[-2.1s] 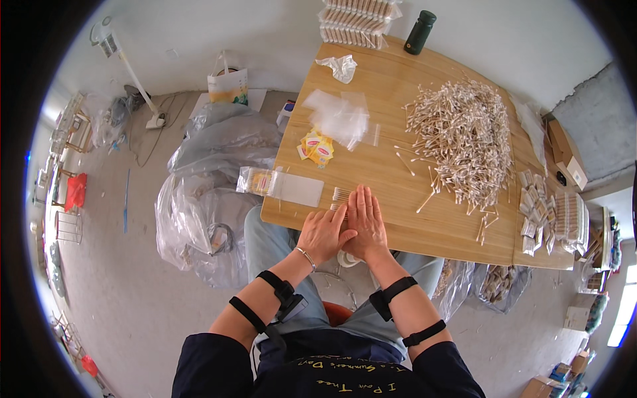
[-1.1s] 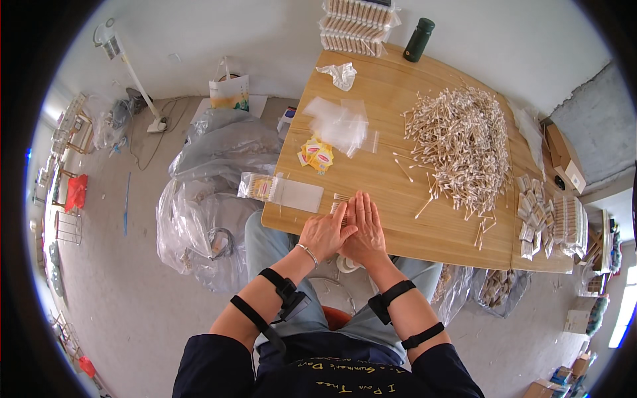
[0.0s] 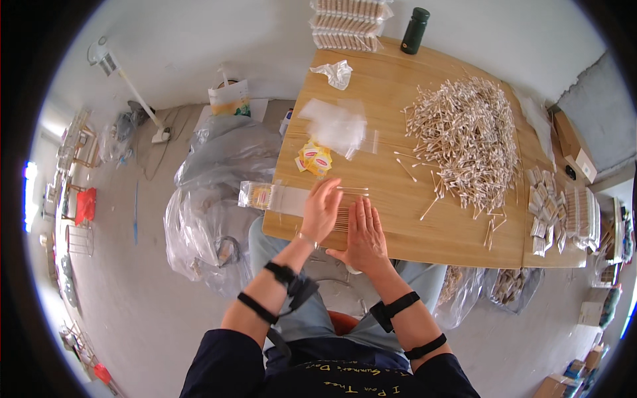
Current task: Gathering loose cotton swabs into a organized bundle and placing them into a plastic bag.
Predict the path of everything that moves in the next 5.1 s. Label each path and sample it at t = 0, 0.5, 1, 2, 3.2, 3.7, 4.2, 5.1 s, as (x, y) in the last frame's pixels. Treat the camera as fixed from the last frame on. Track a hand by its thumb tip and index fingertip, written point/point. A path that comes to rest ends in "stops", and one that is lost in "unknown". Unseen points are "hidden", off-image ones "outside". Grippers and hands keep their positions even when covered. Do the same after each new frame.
row of cotton swabs: (344, 219) (340, 220) (299, 204) (275, 200) hidden hidden hidden hidden
left hand: (341, 197)/(340, 189) (321, 205)/(330, 190) (281, 190)/(293, 177) (246, 184)/(257, 174) (369, 226)/(371, 223) (366, 218)/(371, 202) (371, 226)/(374, 221) (371, 198)/(370, 189)
right hand: (329, 250)/(355, 204) (322, 250)/(348, 210) (288, 225)/(309, 196) (276, 209)/(299, 180) (399, 176)/(405, 162) (379, 212)/(382, 204) (410, 190)/(414, 189) (403, 224)/(408, 218)

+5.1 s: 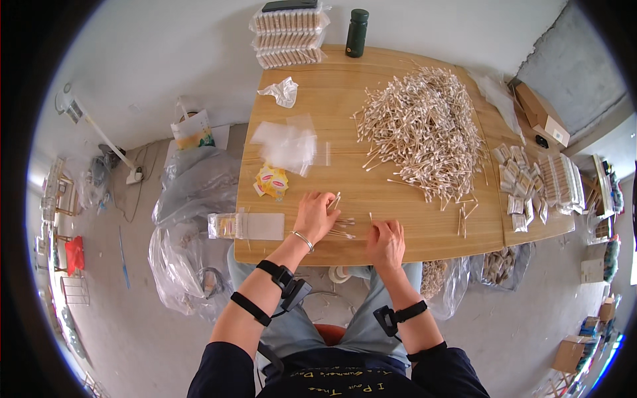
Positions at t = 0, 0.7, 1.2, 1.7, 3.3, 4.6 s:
row of cotton swabs: (340, 228) (330, 226) (329, 231) stops
left hand: (335, 209)/(333, 201) (320, 231)/(315, 209) (310, 226)/(307, 206) (312, 228)/(311, 208) (310, 227)/(308, 207) (303, 226)/(307, 207)
right hand: (372, 229)/(375, 222) (340, 227)/(340, 211) (321, 255)/(334, 218) (324, 256)/(335, 220) (334, 244)/(332, 216) (318, 266)/(329, 230)

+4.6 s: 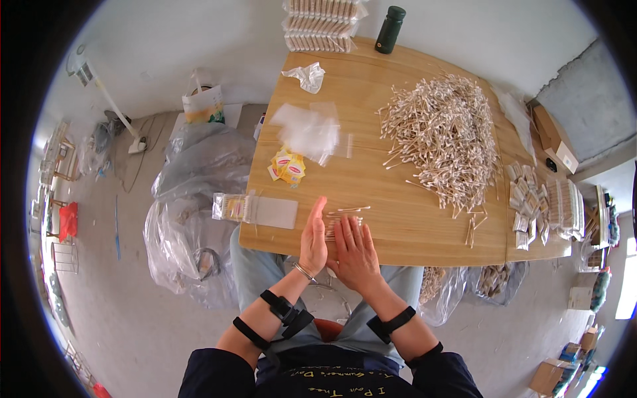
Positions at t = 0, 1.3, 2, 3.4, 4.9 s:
left hand: (316, 218)/(321, 198) (314, 209)/(319, 189) (331, 224)/(328, 208) (319, 219)/(312, 193) (314, 205)/(317, 188)
right hand: (324, 260)/(340, 224) (346, 213)/(350, 195) (437, 231)/(437, 231) (342, 208)/(338, 206) (347, 214)/(343, 197)

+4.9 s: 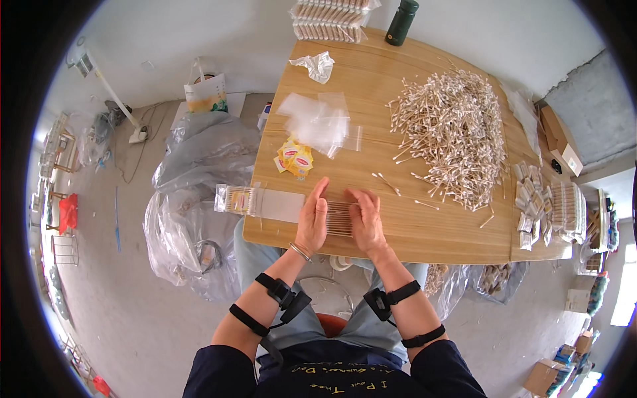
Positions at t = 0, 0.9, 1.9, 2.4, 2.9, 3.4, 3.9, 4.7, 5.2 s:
left hand: (321, 198)/(324, 180) (331, 218)/(333, 202) (327, 215)/(327, 195) (327, 215)/(327, 194) (325, 219)/(327, 195) (309, 211)/(308, 187) (310, 212)/(310, 188) (310, 212)/(312, 191) (315, 213)/(319, 196)
right hand: (354, 208)/(351, 190) (351, 212)/(351, 211) (452, 274)/(454, 268) (354, 220)/(353, 219) (354, 222)/(353, 218) (357, 219)/(355, 217) (361, 214)/(358, 210) (390, 236)/(387, 233) (352, 223)/(350, 220)

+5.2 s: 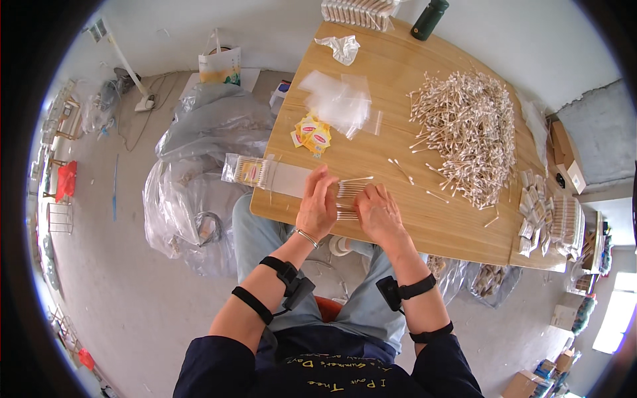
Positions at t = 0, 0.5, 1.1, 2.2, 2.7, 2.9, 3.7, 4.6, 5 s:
left hand: (328, 192)/(334, 175) (346, 196)/(345, 193) (348, 198)/(350, 194) (371, 236)/(377, 229) (355, 232)/(354, 227) (331, 213)/(323, 188) (328, 186)/(329, 168) (325, 183)/(330, 164) unknown
right hand: (363, 206)/(362, 203) (369, 199)/(371, 192) (376, 197)/(374, 199) (378, 246)/(376, 246) (367, 236)/(366, 237) (362, 209)/(365, 207) (366, 196)/(363, 185) (336, 226)/(360, 190) (336, 229)/(357, 193)

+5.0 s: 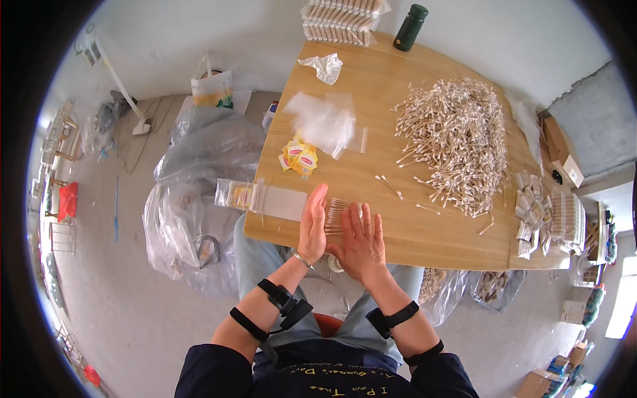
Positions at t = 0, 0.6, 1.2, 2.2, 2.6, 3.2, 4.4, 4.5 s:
right hand: (328, 248)/(347, 210) (362, 212)/(381, 192) (350, 223)/(374, 196) (345, 217)/(349, 195) (366, 209)/(365, 192) (338, 232)/(364, 200) (342, 237)/(356, 200) (339, 238)/(356, 199)

